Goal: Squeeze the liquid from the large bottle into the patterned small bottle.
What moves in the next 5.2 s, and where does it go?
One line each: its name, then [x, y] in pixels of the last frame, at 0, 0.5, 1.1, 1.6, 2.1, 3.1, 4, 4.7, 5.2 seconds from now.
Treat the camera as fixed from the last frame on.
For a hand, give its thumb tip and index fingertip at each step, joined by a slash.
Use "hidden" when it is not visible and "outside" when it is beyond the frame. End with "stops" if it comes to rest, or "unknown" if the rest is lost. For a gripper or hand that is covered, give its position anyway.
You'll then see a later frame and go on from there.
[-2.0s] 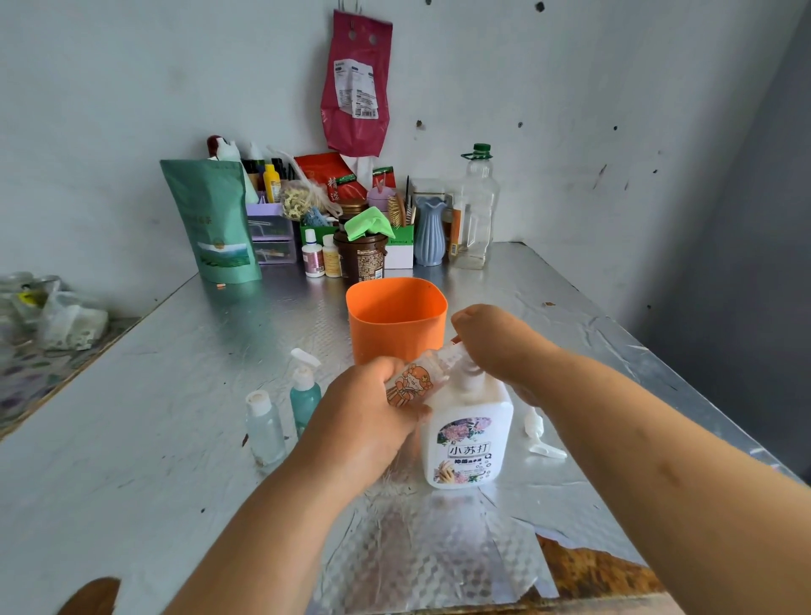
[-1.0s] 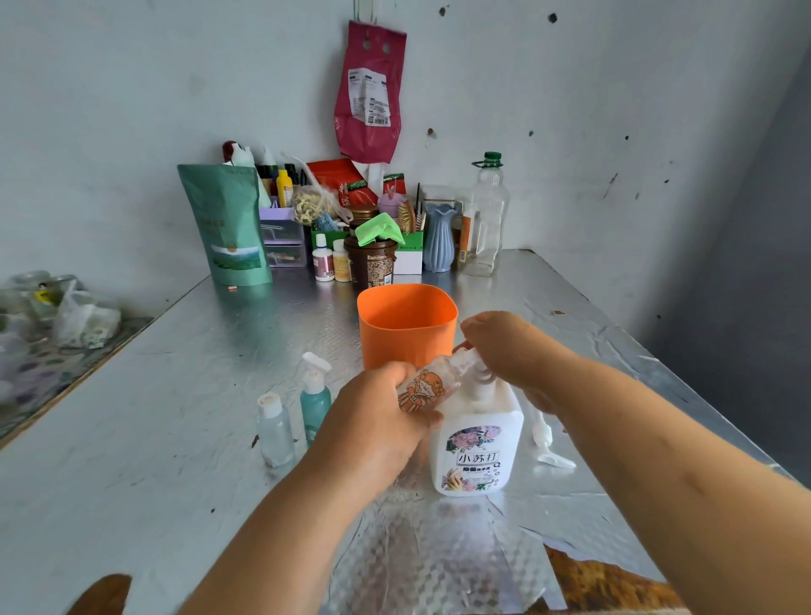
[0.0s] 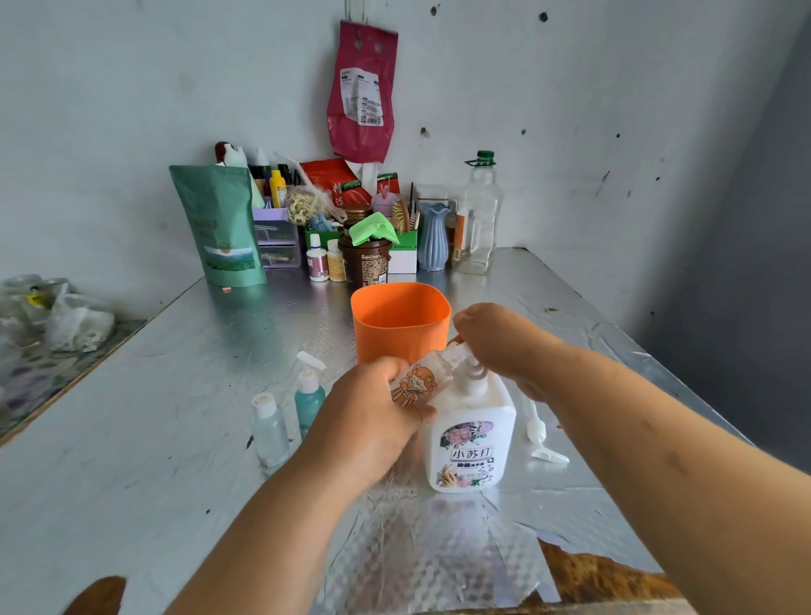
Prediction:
small clear bottle with orange pattern: [421, 380] [419, 383] [420, 378] [419, 382] [417, 390] [421, 386] [421, 387] [419, 389] [404, 380]
right hand: [470, 326]/[463, 336] [468, 328]/[458, 336] [467, 324]/[460, 333] [471, 329]/[462, 336] [471, 327]/[462, 337] [470, 328]/[461, 337] [469, 327]/[458, 337] [475, 290]/[461, 317] [496, 263]/[460, 296]

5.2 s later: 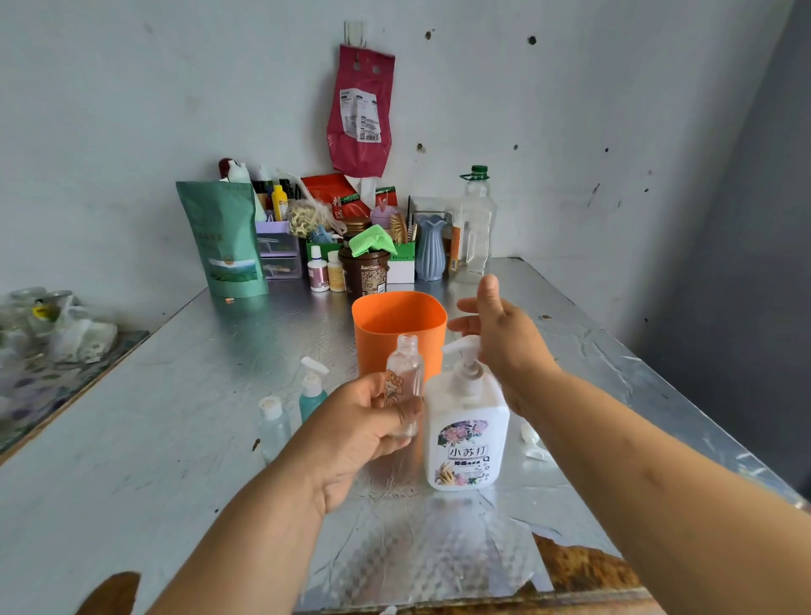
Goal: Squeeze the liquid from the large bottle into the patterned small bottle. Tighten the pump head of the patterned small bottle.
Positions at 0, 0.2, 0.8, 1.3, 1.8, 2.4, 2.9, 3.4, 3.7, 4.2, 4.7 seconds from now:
large white pump bottle with floral label: [466, 431] [466, 431] [464, 431] [515, 359] [476, 359] [465, 368] stops
small clear bottle with orange pattern: [403, 382] [392, 386] [397, 433] [395, 448] [400, 448] stops
small white pump head: [532, 440] [532, 440] [532, 440] [532, 440] [532, 440] [532, 440] [531, 442] [467, 388] [434, 345] [403, 385] [399, 409]
left hand: [425, 409]/[423, 387] [418, 409]/[415, 386] [418, 455]/[404, 424] [421, 465]/[408, 436] [421, 470]/[411, 449] [423, 473]/[408, 440] [421, 472]/[405, 437] [423, 473]/[408, 440] [421, 471]/[409, 442] [424, 471]/[409, 449] [426, 472]/[413, 449]
right hand: [488, 271]/[455, 303] [494, 277]/[457, 302] [444, 435]/[477, 368] [494, 343]/[543, 320] [458, 346]/[502, 326] [556, 404]/[548, 395] [556, 431]/[509, 417] [468, 397]/[472, 380] [428, 359]/[422, 358] [400, 403]/[398, 397] [398, 423]/[404, 417]

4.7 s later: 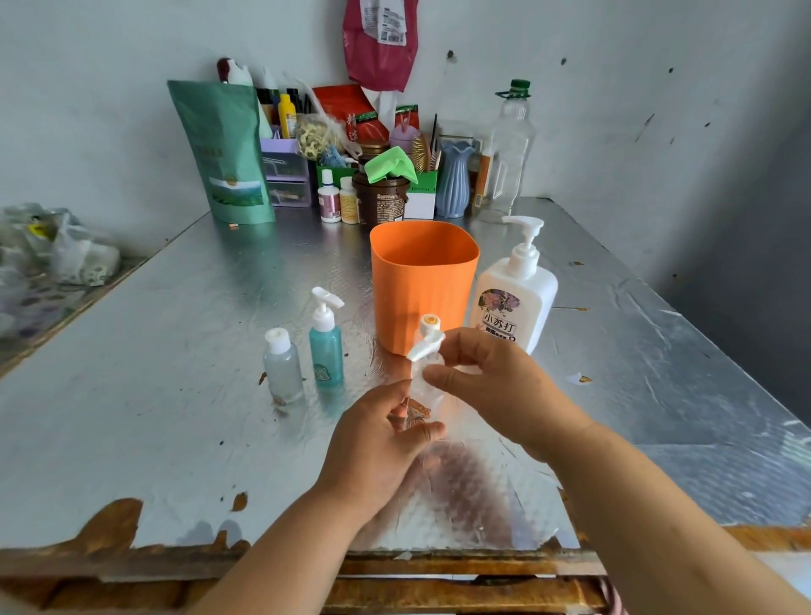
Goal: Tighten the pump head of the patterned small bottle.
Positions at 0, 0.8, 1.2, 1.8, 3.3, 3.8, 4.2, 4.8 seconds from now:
small clear bottle with orange pattern: [422, 394] [421, 401] [419, 403] [418, 399] [390, 388] [311, 397] [296, 393] [321, 355]
small white pump head: [426, 351] [429, 354] [431, 361] [419, 355] [388, 356] [308, 360] [292, 353] [318, 316]
left hand: [448, 419]/[434, 395] [448, 419]/[433, 387] [448, 420]/[435, 386] [444, 418]/[430, 395] [427, 392]/[410, 371] [339, 406]/[315, 395] [327, 398]/[298, 394] [351, 367]/[323, 363]
right hand: [421, 366]/[428, 360] [412, 375]/[414, 360] [412, 379]/[420, 355] [409, 375]/[414, 367] [445, 344]/[437, 349] [458, 376]/[458, 396] [452, 383]/[448, 392] [453, 384]/[449, 392]

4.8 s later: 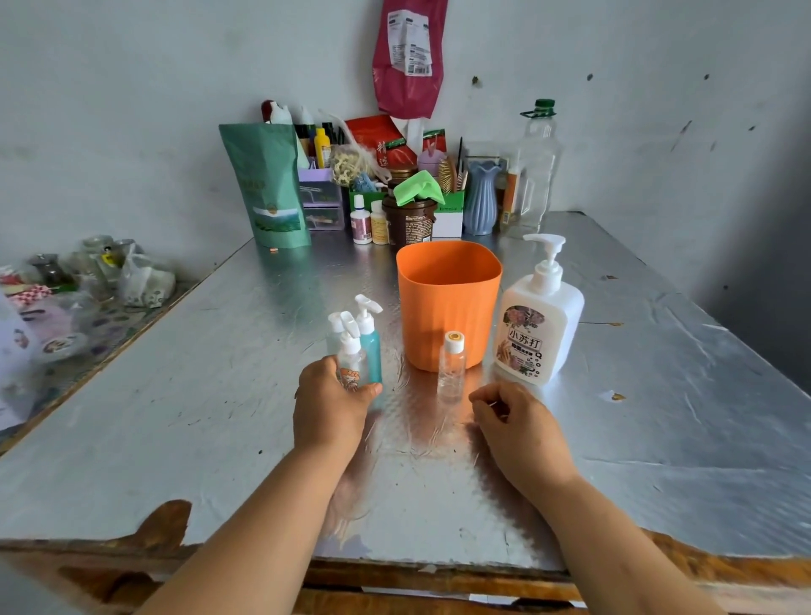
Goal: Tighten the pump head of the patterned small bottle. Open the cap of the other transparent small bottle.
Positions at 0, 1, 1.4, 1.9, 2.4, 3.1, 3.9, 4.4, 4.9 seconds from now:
small plain transparent bottle: [451, 375] [452, 372] [452, 397] [456, 403] [459, 403] [458, 403] [459, 396] [460, 398] [451, 391]
small white and yellow cap: [454, 341] [455, 340] [467, 369] [472, 375] [476, 371] [476, 369] [503, 359] [564, 405] [564, 405]
left hand: [379, 382]/[353, 377] [478, 378]/[436, 357] [473, 393]/[448, 375] [478, 413]/[467, 379] [480, 413]/[465, 374] [476, 410]/[463, 369] [476, 408]/[459, 368] [476, 411]/[463, 386] [472, 403]/[451, 376]
right hand: [478, 400]/[475, 407] [501, 401]/[479, 394] [480, 381]/[491, 369] [455, 376]/[457, 358] [471, 374]/[463, 340] [463, 368]/[466, 336] [495, 363]/[497, 342] [570, 400]/[568, 389] [527, 323]/[587, 282]

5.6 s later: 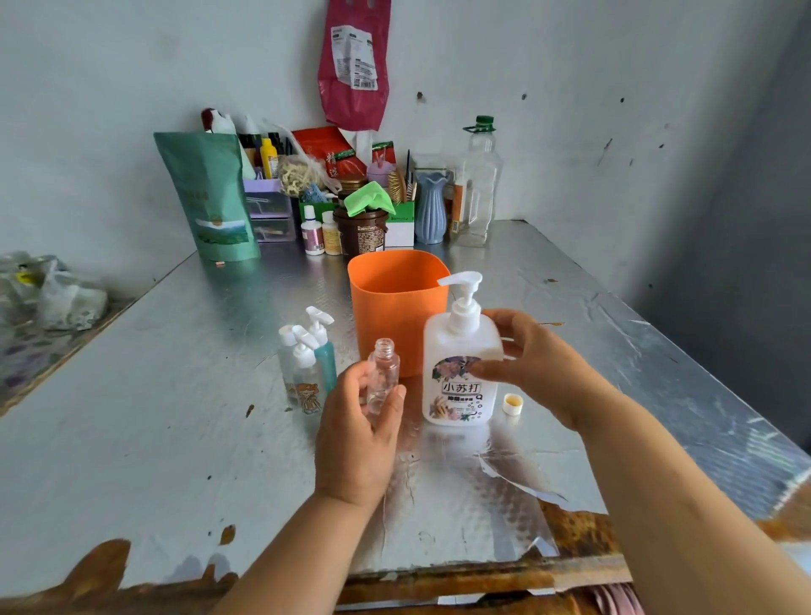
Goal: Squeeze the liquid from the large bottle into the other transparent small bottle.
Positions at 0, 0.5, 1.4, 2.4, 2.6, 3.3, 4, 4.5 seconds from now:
small plain transparent bottle: [380, 377] [402, 319] [414, 318] [416, 312] stops
left hand: [404, 386]/[376, 363] [405, 339]/[395, 312] [418, 331]/[416, 294] [421, 324]/[416, 292] [420, 317]/[418, 290] [421, 324]/[417, 294] [417, 330]/[412, 303] [420, 324]/[418, 294]
right hand: [469, 371]/[476, 319] [480, 236]/[463, 261] [470, 285]/[454, 275] [453, 258]/[453, 264] [459, 257]/[455, 271] [455, 259]/[453, 269] [455, 268]/[452, 269] [452, 259]/[452, 258]

